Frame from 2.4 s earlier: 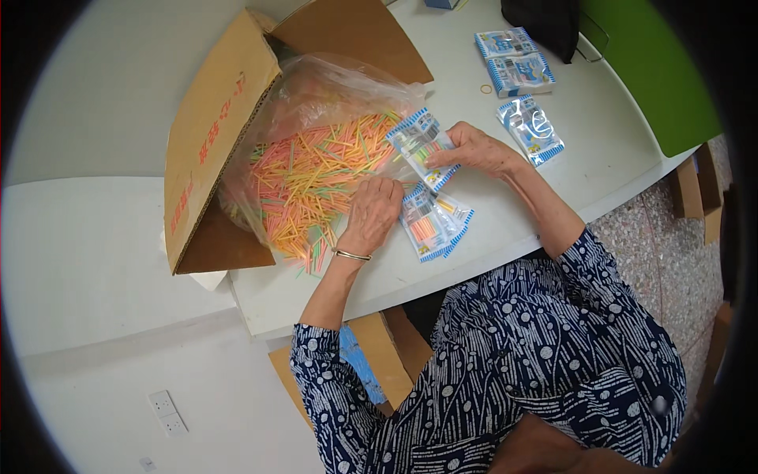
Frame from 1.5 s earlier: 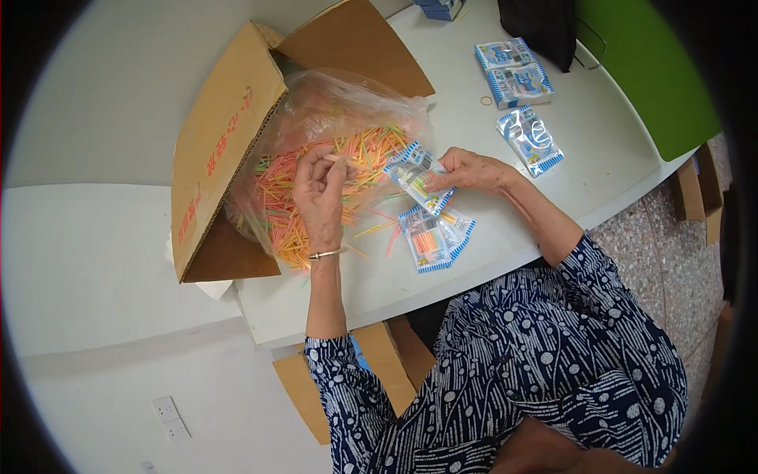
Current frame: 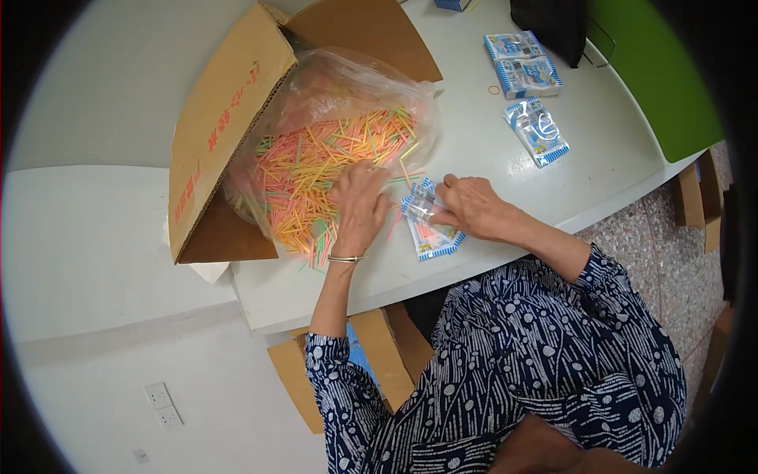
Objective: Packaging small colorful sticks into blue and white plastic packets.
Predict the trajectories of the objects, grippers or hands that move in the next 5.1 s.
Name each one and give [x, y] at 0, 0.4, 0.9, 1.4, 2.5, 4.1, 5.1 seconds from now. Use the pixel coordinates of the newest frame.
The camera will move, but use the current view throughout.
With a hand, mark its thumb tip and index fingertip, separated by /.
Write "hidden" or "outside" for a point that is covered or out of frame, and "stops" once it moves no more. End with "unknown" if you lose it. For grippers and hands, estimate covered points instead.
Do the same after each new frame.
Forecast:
blue and white plastic packet: [537, 132] [537, 132] [535, 129] [535, 124] [461, 167] [325, 175] [378, 182]
bunch of colorful sticks: hidden hidden hidden hidden [321, 234] [371, 211] [289, 180]
left hand: [386, 193]/[385, 173] [395, 196]/[396, 185] [396, 216]/[386, 203] [362, 231]/[359, 229] [347, 235]/[326, 235] [361, 194]/[373, 185] [287, 167]/[299, 163]
right hand: [430, 223]/[450, 210] [519, 129]/[531, 116] [543, 127]/[556, 120] [550, 117]/[554, 112] [475, 157]/[477, 157] [322, 160]/[319, 163] [375, 178]/[374, 181]

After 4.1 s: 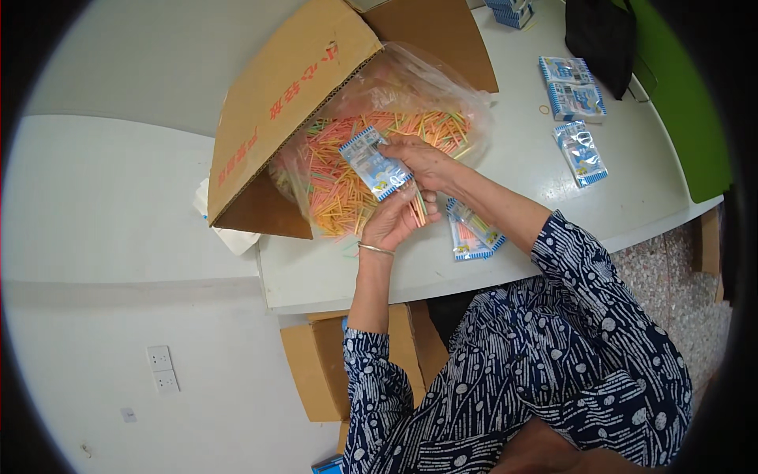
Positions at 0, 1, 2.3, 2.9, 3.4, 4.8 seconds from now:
blue and white plastic packet: [377, 164] [429, 178] [453, 197] [452, 190] [445, 185] [495, 218]
bunch of colorful sticks: [417, 205] [346, 161] [397, 166] [420, 172] [448, 194] [496, 223]
left hand: [410, 187]/[422, 181] [346, 148]/[357, 147] [406, 159]/[418, 161] [422, 172]/[417, 149] [437, 173]/[427, 149] [491, 208]/[482, 185]
right hand: [376, 149]/[371, 152] [427, 174]/[424, 177] [449, 185]/[449, 200] [449, 175]/[442, 186] [454, 196]/[444, 192] [497, 223]/[498, 226]

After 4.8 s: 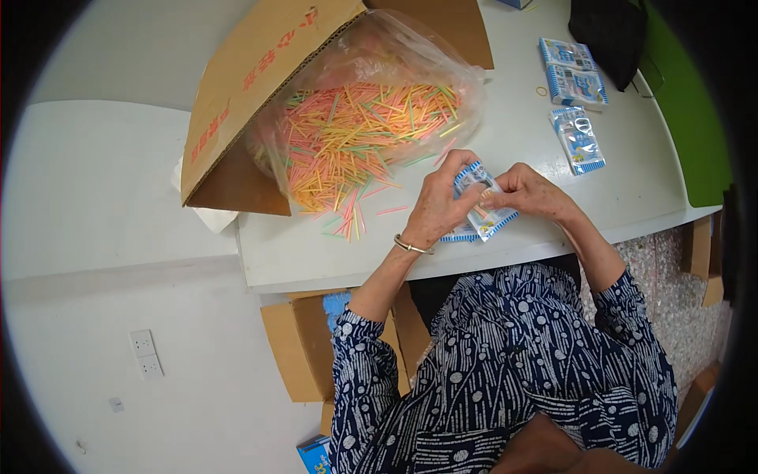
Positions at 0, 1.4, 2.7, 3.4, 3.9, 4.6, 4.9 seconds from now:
blue and white plastic packet: [578, 140] [581, 138] [426, 113] [430, 94] [426, 125] [434, 132] [437, 134]
bunch of orange and pink sticks: hidden [310, 178] [388, 133] [379, 133] [360, 126] [366, 131] [368, 133]
left hand: [481, 190]/[472, 164] [334, 202]/[322, 177] [372, 118]/[383, 111] [371, 117]/[375, 116] [350, 109]/[354, 112] [362, 114]/[365, 114] [362, 115]/[365, 114]
right hand: [486, 205]/[487, 208] [593, 135]/[600, 128] [441, 109]/[424, 109] [433, 99]/[426, 94] [427, 123]/[419, 119] [435, 127]/[440, 134] [433, 122]/[437, 128]

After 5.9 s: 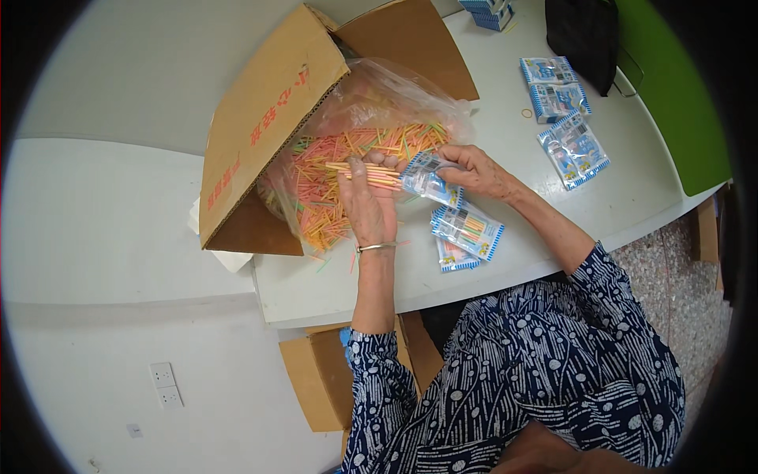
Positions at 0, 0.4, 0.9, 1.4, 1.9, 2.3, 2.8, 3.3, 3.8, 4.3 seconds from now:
blue and white plastic packet: [434, 180] [438, 191] [439, 194] [443, 198] [440, 201] [439, 202] [436, 205] [434, 194] [433, 199] [465, 229]
bunch of orange and pink sticks: [365, 174] [373, 177] [367, 173] [385, 185] [383, 188] [382, 196] [393, 199] [439, 197] [440, 201] [469, 232]
left hand: [357, 160]/[364, 160] [365, 161]/[372, 164] [349, 160]/[363, 158] [385, 175]/[386, 172] [379, 178]/[385, 176] [380, 190]/[384, 186] [390, 190]/[400, 178] [421, 184]/[407, 162] [433, 188]/[417, 165] [450, 219]/[431, 198]
right hand: [439, 174]/[439, 176] [430, 174]/[427, 178] [435, 188]/[425, 192] [437, 194]/[427, 199] [436, 195]/[431, 196] [435, 191]/[436, 202] [434, 195]/[428, 199] [434, 177]/[425, 182] [440, 209]/[437, 209] [517, 163]/[518, 148]

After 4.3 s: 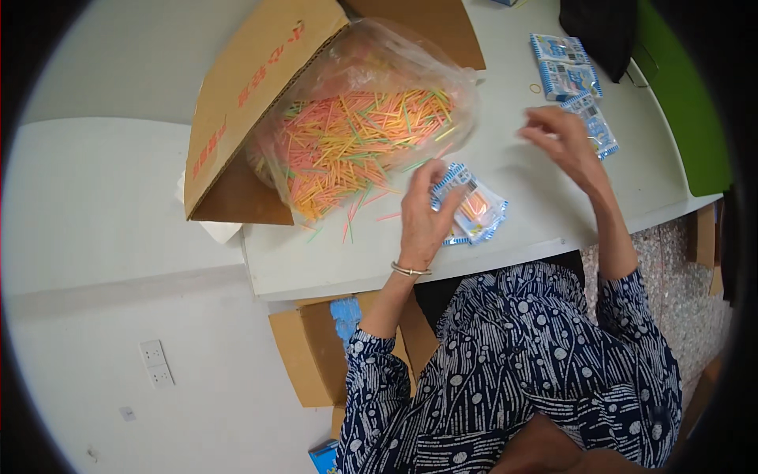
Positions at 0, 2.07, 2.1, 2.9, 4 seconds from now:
blue and white plastic packet: [469, 201] [497, 192] stops
blue and white plastic packet: hidden [578, 136] [579, 135] [562, 90] [411, 110]
blue and white plastic packet: hidden hidden hidden [569, 111] [529, 113]
bunch of orange and pink sticks: [474, 205] [501, 188] stops
bunch of green and orange sticks: hidden [342, 145] [345, 144] [382, 154] [438, 165]
left hand: [455, 189]/[436, 166] [353, 161]/[354, 143] [353, 161]/[353, 142] [384, 136]/[393, 140] [447, 138]/[452, 145]
right hand: [528, 138]/[530, 124] [582, 137]/[596, 126] [582, 137]/[595, 126] [584, 98]/[579, 84] [408, 94]/[400, 94]

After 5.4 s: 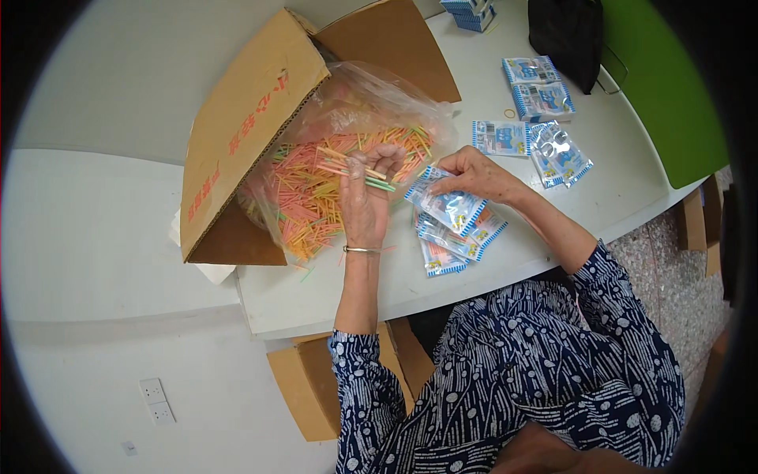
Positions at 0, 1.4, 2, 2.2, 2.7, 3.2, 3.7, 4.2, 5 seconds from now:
blue and white plastic packet: [445, 200] [440, 201] [429, 190] [430, 190] [448, 140] [445, 143] [444, 151] [435, 162] [428, 181]
bunch of green and orange sticks: [358, 171] [393, 180] [408, 173] [419, 182] [435, 126] [433, 129] [429, 137] [421, 150] [416, 174]
left hand: [353, 158]/[371, 159] [417, 184]/[410, 173] [385, 154]/[403, 149] [396, 148]/[419, 146] [393, 197]/[391, 190] [407, 208]/[398, 199] [396, 203]/[397, 196] [374, 192]/[373, 177] [356, 136]/[345, 125]
right hand: [434, 191]/[436, 192] [427, 192]/[424, 190] [437, 190]/[433, 193] [435, 187]/[434, 194] [459, 139]/[450, 147] [460, 141]/[451, 149] [455, 150]/[448, 156] [447, 159]/[441, 167] [440, 178]/[432, 180]

